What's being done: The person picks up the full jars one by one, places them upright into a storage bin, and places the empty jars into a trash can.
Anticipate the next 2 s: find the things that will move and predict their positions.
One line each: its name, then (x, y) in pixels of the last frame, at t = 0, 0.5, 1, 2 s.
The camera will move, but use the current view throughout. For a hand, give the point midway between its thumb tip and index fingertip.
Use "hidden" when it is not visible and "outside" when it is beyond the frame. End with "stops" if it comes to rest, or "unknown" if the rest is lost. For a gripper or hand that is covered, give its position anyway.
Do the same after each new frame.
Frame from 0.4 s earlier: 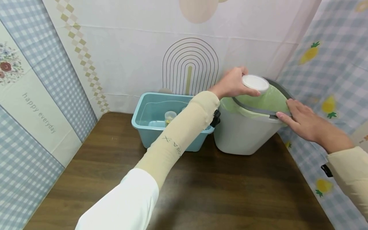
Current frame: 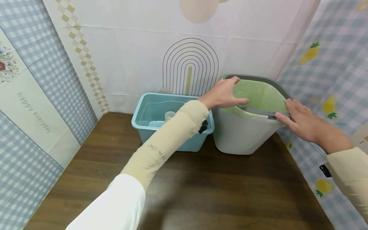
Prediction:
left hand: (245, 89) (214, 98) (192, 110) (162, 124)

